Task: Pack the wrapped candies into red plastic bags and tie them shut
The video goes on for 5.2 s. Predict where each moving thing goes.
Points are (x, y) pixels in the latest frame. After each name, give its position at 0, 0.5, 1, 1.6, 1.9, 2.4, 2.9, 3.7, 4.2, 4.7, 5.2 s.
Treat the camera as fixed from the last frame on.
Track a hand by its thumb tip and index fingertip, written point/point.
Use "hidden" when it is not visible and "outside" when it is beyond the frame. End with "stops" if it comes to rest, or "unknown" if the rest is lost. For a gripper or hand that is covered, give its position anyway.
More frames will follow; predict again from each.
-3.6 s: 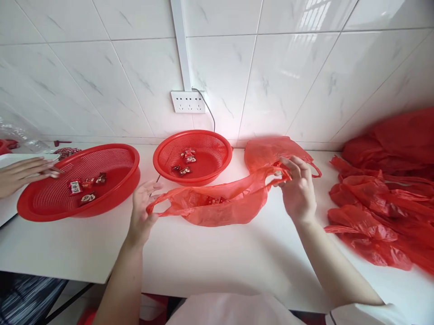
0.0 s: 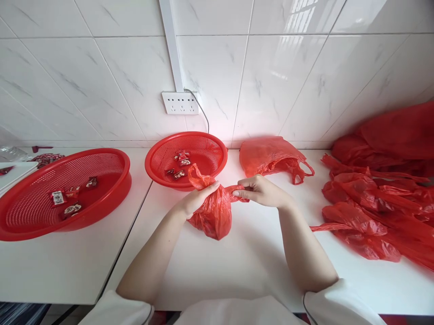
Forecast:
red plastic bag: (213, 209) (212, 216) (216, 212) (216, 214) (218, 209) (212, 192) (220, 208) (214, 209) (209, 200) (219, 205) (223, 206)
left hand: (219, 182)/(223, 193) (228, 197)/(236, 200) (226, 194)/(236, 196) (224, 194)/(223, 203) (220, 181)/(237, 193) (200, 168)/(213, 173) (214, 180)/(229, 190) (214, 181)/(228, 191) (202, 171)/(215, 169) (215, 181)/(227, 186) (216, 183)/(226, 172)
right hand: (234, 194)/(245, 199) (234, 189)/(245, 196) (234, 187)/(243, 194) (234, 187)/(243, 195) (241, 187)/(257, 193) (240, 179)/(239, 187) (221, 194)/(225, 193) (224, 198)/(214, 187) (239, 193)/(236, 193) (225, 190)/(219, 176) (230, 182)/(222, 186)

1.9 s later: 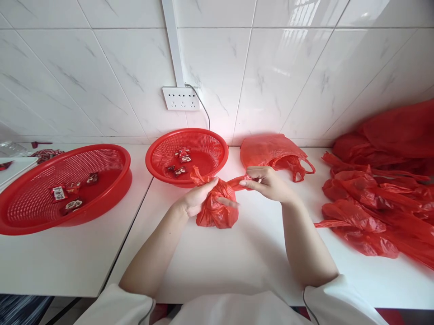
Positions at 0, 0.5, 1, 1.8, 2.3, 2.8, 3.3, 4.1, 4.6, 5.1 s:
red plastic bag: (218, 205) (212, 189) (220, 204) (214, 205) (210, 196) (219, 201) (223, 202) (238, 200) (242, 204) (272, 189)
left hand: (220, 178)/(237, 190) (200, 165)/(213, 170) (214, 176)/(230, 186) (215, 177)/(228, 188) (203, 167)/(215, 166) (216, 177)/(228, 182) (216, 179)/(226, 168) (204, 178)/(207, 177) (203, 177)/(203, 183) (205, 177)/(202, 184)
right hand: (241, 183)/(258, 190) (241, 176)/(239, 184) (222, 191)/(225, 190) (224, 195)/(215, 184) (240, 190)/(236, 189) (226, 187)/(220, 173) (230, 178)/(223, 182) (276, 188)/(283, 201) (256, 192)/(244, 199) (289, 187)/(278, 184)

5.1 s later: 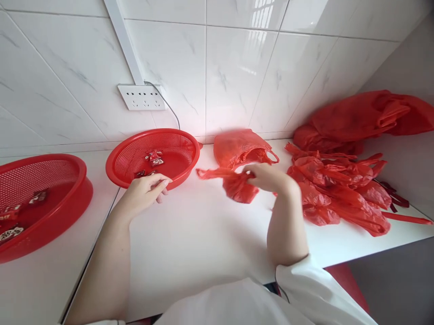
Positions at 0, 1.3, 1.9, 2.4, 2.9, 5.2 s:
red plastic bag: (239, 147) (236, 152) (236, 164) (186, 181) (184, 181) (182, 208)
left hand: (169, 182)/(168, 189) (174, 187)/(179, 187) (188, 194)/(190, 181) (185, 177)/(187, 173) unknown
right hand: (252, 181)/(244, 180) (243, 166)/(243, 168) (260, 148)/(257, 140) (193, 204)/(188, 164) (234, 171)/(233, 174) (193, 202)/(188, 207)

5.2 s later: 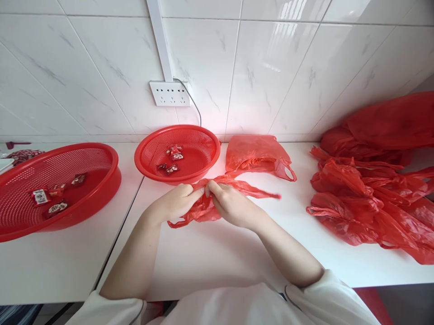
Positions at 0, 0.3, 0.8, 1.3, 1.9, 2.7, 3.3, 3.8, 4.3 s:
red plastic bag: (210, 200) (212, 196) (211, 200) (211, 210) (204, 209) (195, 204) stops
round red plastic colander: (178, 154) (178, 154) (178, 154) (178, 154) (178, 154) (178, 142) (189, 128) (189, 137) (162, 130)
left hand: (203, 191)/(187, 202) (183, 190)/(177, 191) (205, 204)/(207, 206) (199, 219)/(205, 201) (195, 195)/(194, 195) (183, 187)/(181, 191) (194, 192)/(196, 188) (193, 190)/(195, 187) (180, 185)/(179, 179)
right hand: (217, 196)/(212, 200) (228, 200)/(231, 198) unknown

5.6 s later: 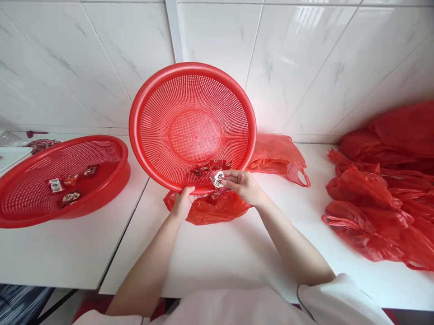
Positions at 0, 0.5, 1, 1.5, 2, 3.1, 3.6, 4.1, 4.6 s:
round red plastic colander: (194, 131) (181, 127) (185, 124) (210, 131) (180, 123) hidden (195, 128) (180, 123) hidden
red and white wrapped candy: (219, 179) (221, 200) hidden hidden hidden hidden hidden hidden hidden
red and white wrapped candy: hidden (189, 169) (194, 170) (210, 192) (218, 185) hidden hidden hidden hidden
red and white wrapped candy: hidden hidden hidden hidden (220, 162) hidden (223, 185) hidden hidden
red and white wrapped candy: hidden hidden hidden hidden (208, 162) hidden (215, 170) (211, 165) (220, 175)
left hand: (196, 186)/(198, 180) (191, 184)/(192, 179) (196, 187)/(199, 179) (202, 191)/(206, 186) (192, 185)/(192, 176) unknown
right hand: (223, 182)/(217, 174) (223, 199)/(217, 196) (226, 180)/(222, 180) (211, 200)/(204, 187) (220, 184)/(217, 185) (224, 190)/(219, 178) (225, 183)/(219, 184) (221, 185)/(222, 192) (217, 190)/(218, 171)

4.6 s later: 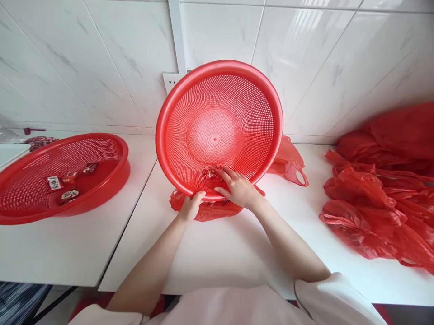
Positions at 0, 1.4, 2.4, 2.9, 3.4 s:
round red plastic colander: hidden (197, 128) (185, 118) (218, 130) (169, 128)
red and white wrapped candy: hidden (200, 170) (194, 166) (206, 173) (221, 181)
right hand: (216, 189)/(218, 170) (226, 173)/(227, 177) (224, 178)/(222, 180) (214, 198)/(205, 187) (223, 184)/(219, 177)

